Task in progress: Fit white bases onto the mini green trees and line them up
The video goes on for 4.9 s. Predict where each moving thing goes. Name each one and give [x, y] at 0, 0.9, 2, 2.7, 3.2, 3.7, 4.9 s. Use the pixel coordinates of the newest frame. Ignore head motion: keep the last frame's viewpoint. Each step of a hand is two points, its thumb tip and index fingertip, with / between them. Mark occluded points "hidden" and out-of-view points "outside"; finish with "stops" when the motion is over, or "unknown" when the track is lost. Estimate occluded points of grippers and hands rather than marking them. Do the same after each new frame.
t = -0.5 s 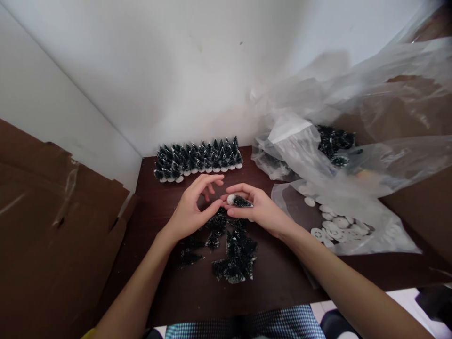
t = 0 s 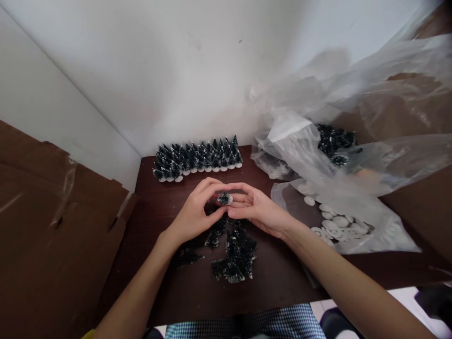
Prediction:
mini green tree with white base: [225, 199] [222, 196] [188, 181] [189, 181] [188, 175] stops
left hand: [223, 205]/[234, 191] [225, 202]/[225, 174] [190, 186]/[189, 175] [192, 196]/[190, 194] [196, 200]/[189, 181] [195, 199]/[191, 180] [200, 195]/[191, 180]
right hand: [229, 215]/[227, 188] [232, 216]/[226, 184] [230, 207]/[228, 183] [231, 205]/[228, 187] [229, 206]/[227, 194] [226, 211]/[224, 199] [224, 214]/[222, 205]

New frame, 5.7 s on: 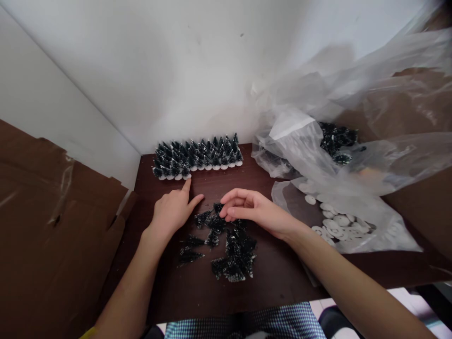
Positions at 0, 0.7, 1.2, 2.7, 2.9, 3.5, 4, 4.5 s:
mini green tree: [218, 207] [218, 207] [218, 207] [221, 205] [219, 207] [212, 188] [210, 183] [216, 188]
left hand: [201, 194]/[188, 177] [201, 193]/[188, 177] [200, 192]/[188, 178] [227, 207]/[226, 200] [224, 207]/[223, 205] [217, 191]/[217, 184] [213, 182]/[212, 178] [218, 186]/[218, 182]
right hand: [224, 212]/[222, 204] [225, 212]/[222, 205] [225, 214]/[222, 205] [240, 203]/[235, 193] [241, 202]/[233, 194] [237, 199]/[233, 193] [236, 187]/[238, 181] [234, 187]/[237, 183]

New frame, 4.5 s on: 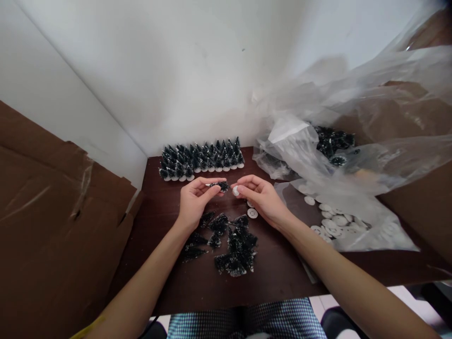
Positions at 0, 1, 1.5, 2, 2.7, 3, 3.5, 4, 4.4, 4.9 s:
mini green tree: [220, 186] [223, 187] [224, 189] [226, 189] [226, 189] [226, 189] [225, 192] [225, 192] [224, 193] [196, 182]
round white base: [236, 191] [238, 190] [237, 192] [237, 193] [236, 193] [236, 193] [235, 195] [234, 196] [233, 197] [203, 186]
left hand: [221, 186]/[221, 182] [222, 187]/[222, 182] [226, 189]/[225, 184] [226, 191]/[226, 185] [226, 190]/[227, 184] [230, 196]/[228, 179] [235, 203]/[229, 180] [235, 202]/[228, 179] [234, 202]/[227, 179] [201, 188]/[199, 171]

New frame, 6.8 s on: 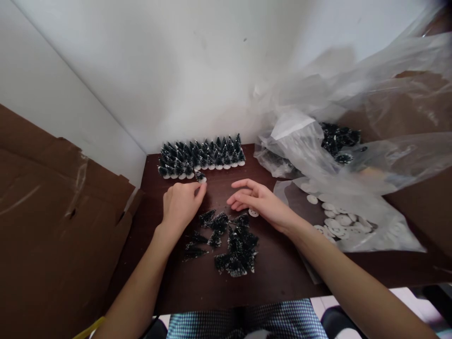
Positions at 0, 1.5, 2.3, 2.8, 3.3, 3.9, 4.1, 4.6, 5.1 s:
left hand: [203, 184]/[200, 193] [207, 191]/[199, 175] [207, 190]/[199, 177] [206, 190]/[197, 177] [206, 189]/[199, 176] [206, 189]/[202, 180] [210, 190]/[207, 192] [217, 217]/[215, 207] [209, 216]/[214, 213]
right hand: [232, 195]/[233, 187] [230, 200]/[230, 194] [230, 201]/[229, 196] [230, 201]/[229, 196] [230, 202]/[229, 197] [240, 188]/[240, 185] [247, 189]/[244, 185] [249, 202]/[243, 196] [244, 194]/[240, 190]

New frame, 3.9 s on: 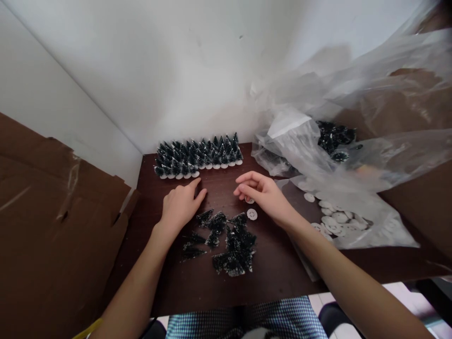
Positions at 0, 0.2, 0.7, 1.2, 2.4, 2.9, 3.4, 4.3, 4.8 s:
mini green tree: [204, 218] [204, 218] [203, 211] [198, 211] [201, 194] [202, 192] [207, 189] [218, 185] [218, 184]
round white base: [249, 200] [249, 200] [249, 198] [244, 193] [240, 192] [238, 193] [238, 190] stops
left hand: [204, 189]/[199, 179] [207, 190]/[205, 192] [215, 217]/[213, 207] [207, 216]/[212, 213] [204, 198]/[214, 191] [208, 194]/[216, 187] [211, 184]/[212, 174] [216, 186]/[212, 176] [217, 187]/[213, 176]
right hand: [238, 187]/[237, 184] [245, 189]/[241, 185] [247, 201]/[241, 195] [242, 194]/[238, 190] [239, 193]/[235, 190] [236, 193]/[232, 192] [234, 188]/[234, 186] [233, 184]/[235, 183] [234, 183]/[236, 183]

